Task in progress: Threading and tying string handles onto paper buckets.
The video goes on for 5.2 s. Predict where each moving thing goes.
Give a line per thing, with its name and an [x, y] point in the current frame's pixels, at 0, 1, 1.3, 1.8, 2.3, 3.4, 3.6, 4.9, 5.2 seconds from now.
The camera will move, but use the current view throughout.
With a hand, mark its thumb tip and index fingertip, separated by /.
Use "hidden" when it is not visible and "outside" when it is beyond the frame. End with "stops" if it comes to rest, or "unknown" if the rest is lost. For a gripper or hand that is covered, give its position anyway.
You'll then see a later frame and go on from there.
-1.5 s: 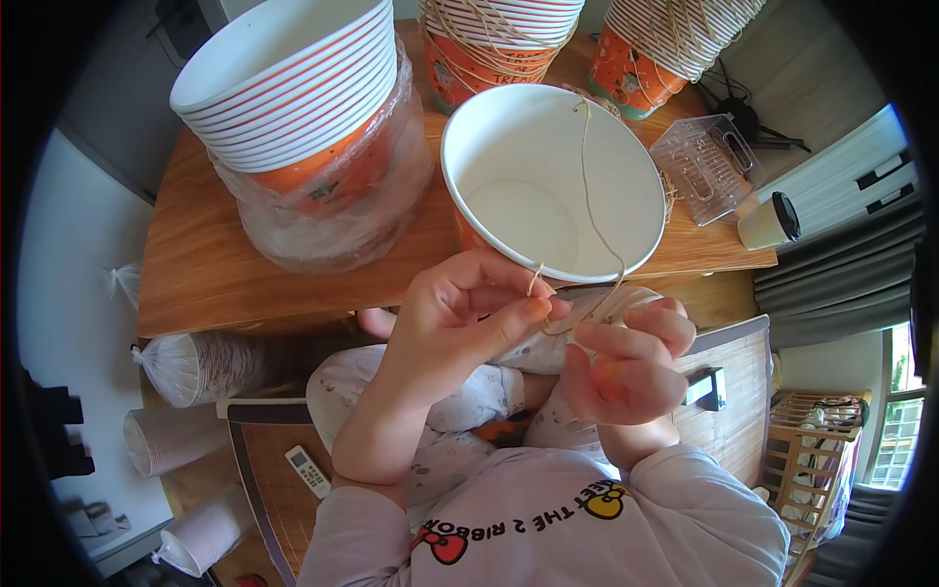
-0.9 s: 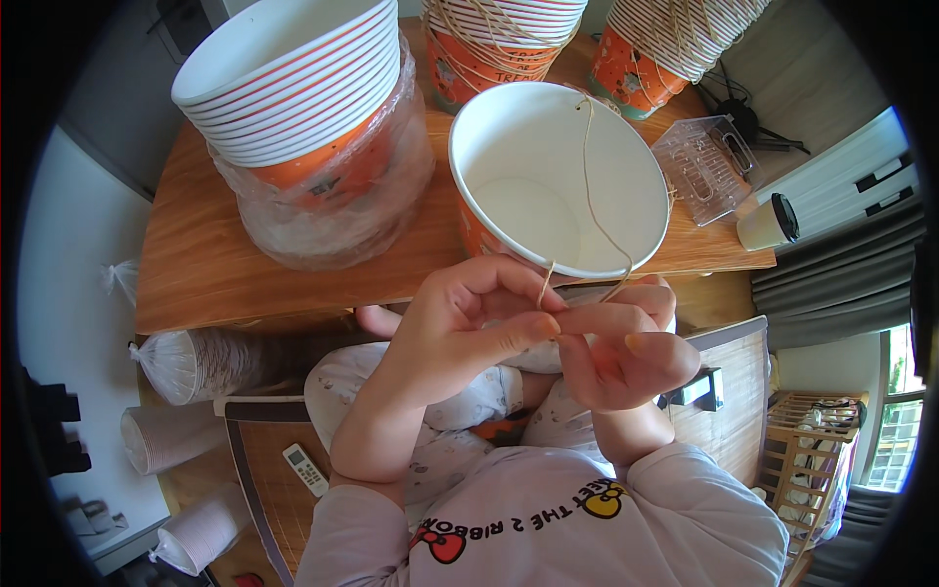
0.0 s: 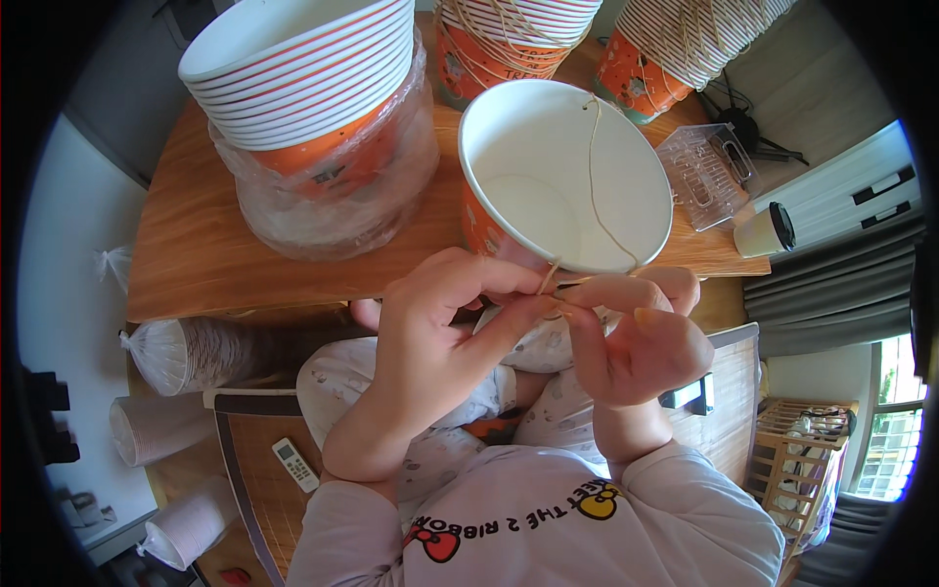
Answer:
orange paper bucket with white interior: [560, 185] [528, 193] stops
tan twine string: [599, 220] [565, 228] [569, 226] [565, 225] [563, 223] [564, 227] [566, 226] [562, 225] [554, 228]
left hand: [538, 309]/[533, 285] [524, 288]/[521, 274] [529, 291]/[521, 278] [524, 295]/[525, 276] [525, 309]/[530, 283] [534, 304]/[540, 282] [530, 299]/[536, 278] [523, 306]/[528, 285] [518, 300]/[524, 277]
right hand: [558, 300]/[614, 322] [585, 294]/[655, 299] [566, 292]/[600, 275] [562, 280]/[609, 267] [559, 285]/[601, 264] [571, 288]/[625, 267] [563, 289]/[620, 267] [556, 289]/[607, 284] [562, 286]/[616, 289]

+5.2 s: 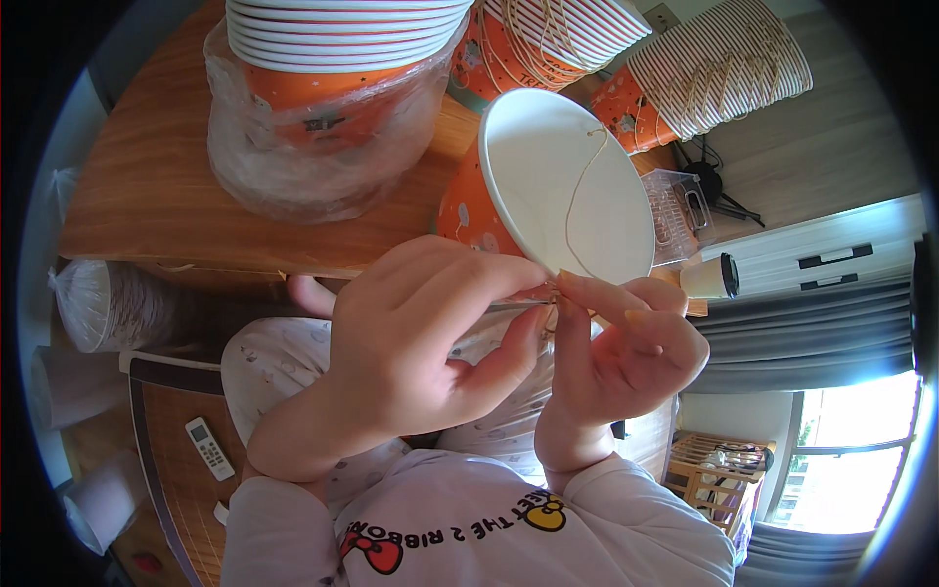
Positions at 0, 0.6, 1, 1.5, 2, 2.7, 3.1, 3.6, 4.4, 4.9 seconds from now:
left hand: [515, 301]/[535, 278] [523, 305]/[540, 290] [521, 304]/[532, 289] [517, 307]/[533, 300] [516, 312]/[538, 302] [519, 310]/[534, 303] [523, 308]/[538, 303] [524, 312]/[541, 308] [523, 306]/[521, 301] [527, 313]/[536, 295]
right hand: [552, 295]/[616, 306] [552, 293]/[617, 327] [547, 297]/[613, 324] [552, 305]/[621, 320] [561, 309]/[627, 332] [555, 313]/[641, 334] [564, 307]/[635, 339] [549, 316]/[635, 333] [537, 319]/[616, 331] [535, 315]/[605, 326]

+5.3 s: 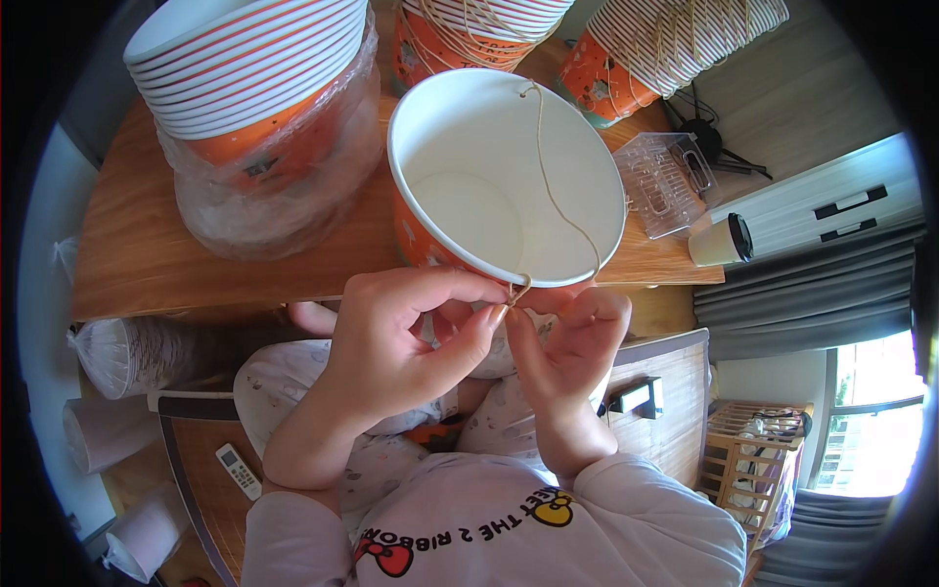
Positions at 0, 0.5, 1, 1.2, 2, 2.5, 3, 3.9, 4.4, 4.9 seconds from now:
orange paper bucket with white interior: [505, 183] [506, 184] [517, 186] [527, 191] [527, 185] [539, 230] [606, 164] outside outside outside
tan twine string: [562, 214] [566, 215] [572, 226] [579, 236] [586, 246] [652, 204] [732, 134] outside outside hidden
left hand: [493, 315]/[495, 298] [499, 315]/[497, 295] [493, 303]/[496, 290] [489, 296]/[494, 280] [495, 295]/[493, 289] [450, 319]/[444, 310] [468, 374]/[459, 334] [363, 304]/[388, 290] [359, 305]/[360, 250] [393, 306]/[398, 262]
right hand: [501, 316]/[565, 307] [498, 315]/[551, 308] [490, 322]/[540, 321] [490, 324]/[537, 325] [477, 351]/[492, 338] [649, 281]/[602, 257] [708, 181]/[712, 102] outside outside/[638, 17] outside

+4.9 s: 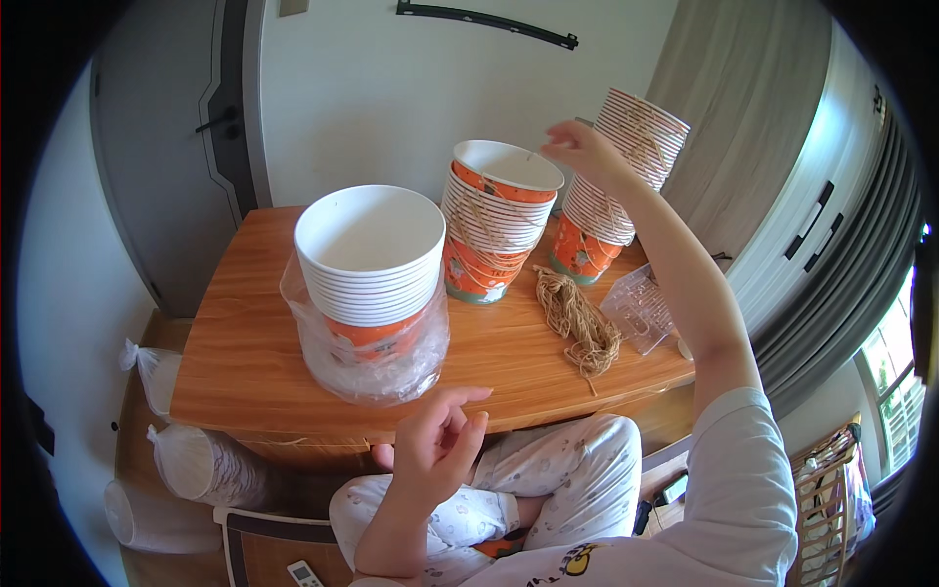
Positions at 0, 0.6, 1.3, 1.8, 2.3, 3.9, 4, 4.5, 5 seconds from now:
orange paper bucket with white interior: [370, 229] [370, 229] [369, 230] [356, 222] [358, 215] [557, 370] [534, 359] [529, 378] [526, 342]
left hand: [485, 416]/[486, 393] [470, 401]/[469, 381] [444, 356]/[429, 313] [439, 356]/[426, 313] [441, 357]/[425, 314] [565, 444]/[476, 353] [547, 423]/[447, 337] [530, 432]/[436, 365] [543, 418]/[446, 363]
right hand: [545, 155]/[552, 139] [466, 181]/[497, 135] [386, 278]/[392, 271] [397, 261]/[399, 250] [413, 239]/[417, 231] [619, 390]/[589, 380] [620, 371]/[611, 337] [603, 401]/[606, 380] [607, 400]/[604, 391]

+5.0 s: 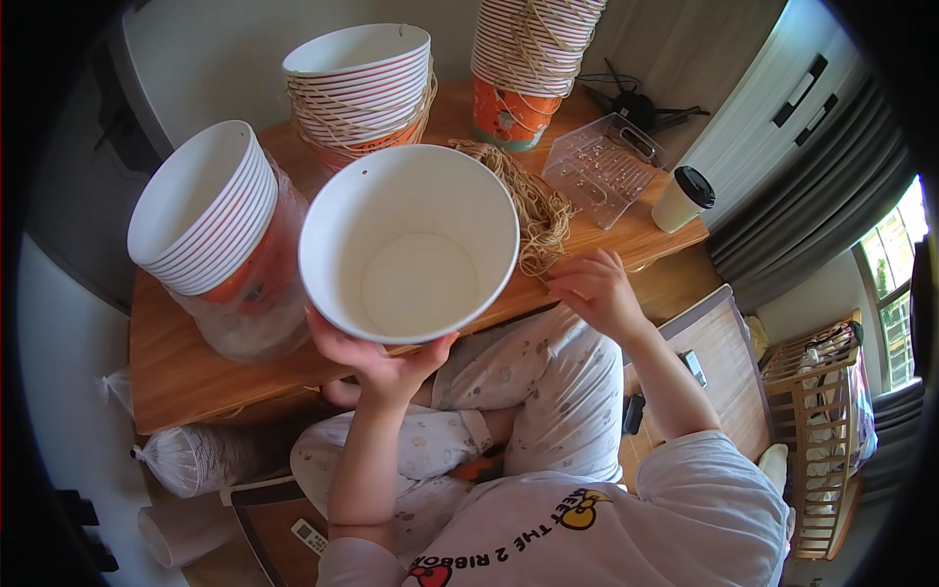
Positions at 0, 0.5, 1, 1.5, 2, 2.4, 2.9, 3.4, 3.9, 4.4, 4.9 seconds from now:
tan twine string: [540, 276] [585, 124] [609, 63] [583, 138] [528, 281] [463, 426] [495, 374] [483, 369] [480, 362] [479, 371] [448, 354]
left hand: [457, 341]/[307, 304] [449, 324]/[310, 262] [433, 337]/[298, 253] [435, 347]/[294, 259] [436, 412]/[378, 400] [476, 438]/[485, 352] [486, 383]/[479, 383] [473, 376]/[466, 379] [471, 374]/[465, 369] [473, 385]/[465, 380] [447, 372]/[433, 376]
right hand: [561, 293]/[555, 282] [610, 56]/[603, 40] outside unknown

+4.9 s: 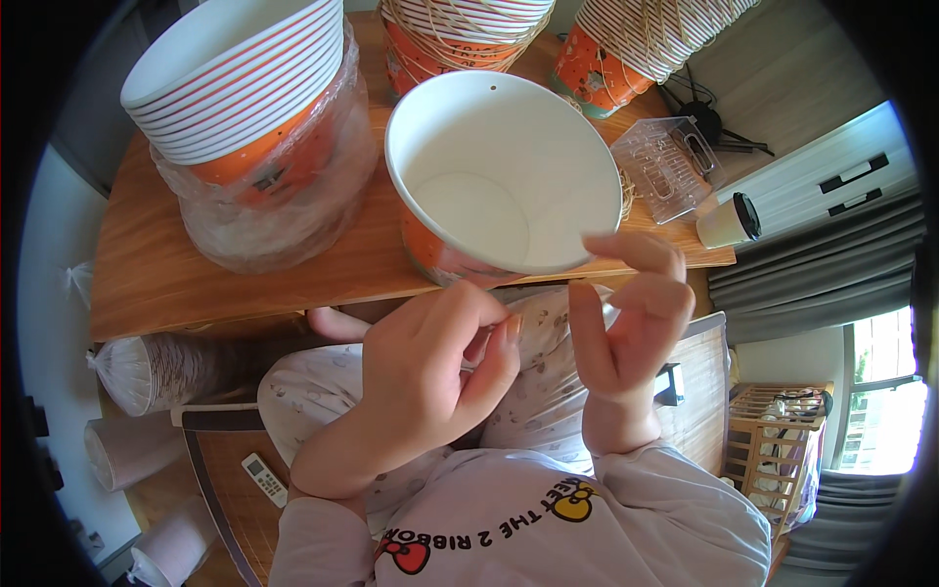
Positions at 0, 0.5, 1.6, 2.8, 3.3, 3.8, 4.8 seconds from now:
orange paper bucket with white interior: [500, 179] [506, 187] [504, 187] [514, 183] stops
tan twine string: [516, 311] [495, 296] [505, 281] [533, 299] [564, 268] [571, 270] [533, 295]
left hand: [507, 331]/[494, 334] [480, 304]/[466, 320] [512, 311]/[474, 302] [513, 315]/[515, 294] [560, 310]/[528, 293] [515, 302]/[507, 298] [522, 313]/[526, 297]
right hand: [573, 282]/[611, 293] [540, 288]/[592, 317] [549, 295]/[557, 277] [479, 370]/[484, 327] [496, 351]/[496, 322] [572, 294]/[600, 274] [529, 343]/[569, 322]

